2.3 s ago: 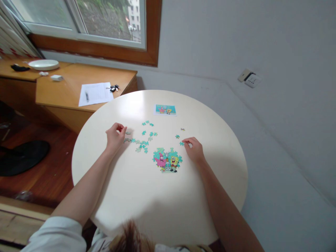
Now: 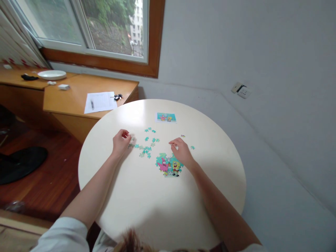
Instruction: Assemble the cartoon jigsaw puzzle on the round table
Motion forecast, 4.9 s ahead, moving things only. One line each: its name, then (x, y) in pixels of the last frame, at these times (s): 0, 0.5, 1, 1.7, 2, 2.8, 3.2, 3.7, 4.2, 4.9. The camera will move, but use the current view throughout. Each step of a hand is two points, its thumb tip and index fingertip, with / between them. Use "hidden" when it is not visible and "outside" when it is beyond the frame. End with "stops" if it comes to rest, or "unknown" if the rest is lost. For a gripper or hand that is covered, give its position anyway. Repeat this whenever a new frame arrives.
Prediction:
turquoise jigsaw piece: (137, 146) (137, 146) (137, 146) (137, 146) (137, 146) (138, 147) (135, 149) (160, 137) (174, 148) (175, 152)
left hand: (129, 136)/(129, 135) (129, 136)/(129, 135) (122, 133)/(123, 132) stops
right hand: (173, 145)/(168, 145) (153, 145)/(149, 145) (146, 147)/(143, 148) (135, 148)/(138, 145) (135, 147)/(138, 144) (137, 149)/(137, 146) (137, 151)/(134, 147) (160, 138)/(157, 137) (176, 152)/(172, 149) (175, 153)/(173, 152)

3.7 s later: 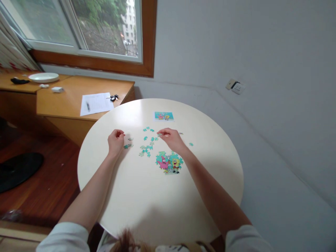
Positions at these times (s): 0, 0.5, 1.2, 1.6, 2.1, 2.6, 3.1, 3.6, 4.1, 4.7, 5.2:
turquoise jigsaw piece: (159, 135) (173, 146) (174, 150) (174, 152) stops
right hand: (159, 137)/(156, 136) (175, 150)/(171, 147) (175, 151)/(172, 150) (175, 152)/(173, 152) (185, 140)/(185, 133) (198, 141)/(197, 140) (198, 142)/(197, 141) (196, 140)/(202, 133) (186, 146)/(185, 143) (191, 149)/(188, 148) (193, 150)/(189, 149)

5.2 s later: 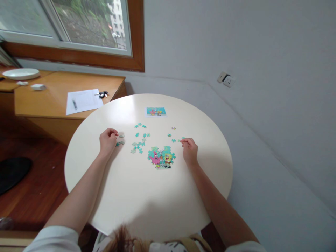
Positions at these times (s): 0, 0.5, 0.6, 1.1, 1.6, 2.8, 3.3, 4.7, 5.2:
right hand: (185, 143)/(181, 143) (184, 144)/(180, 142) (183, 144)/(180, 142) (182, 143)/(179, 142) (179, 147)/(176, 145) (178, 148)/(173, 150) (179, 147)/(174, 150) (188, 144)/(185, 138) (176, 144)/(173, 139)

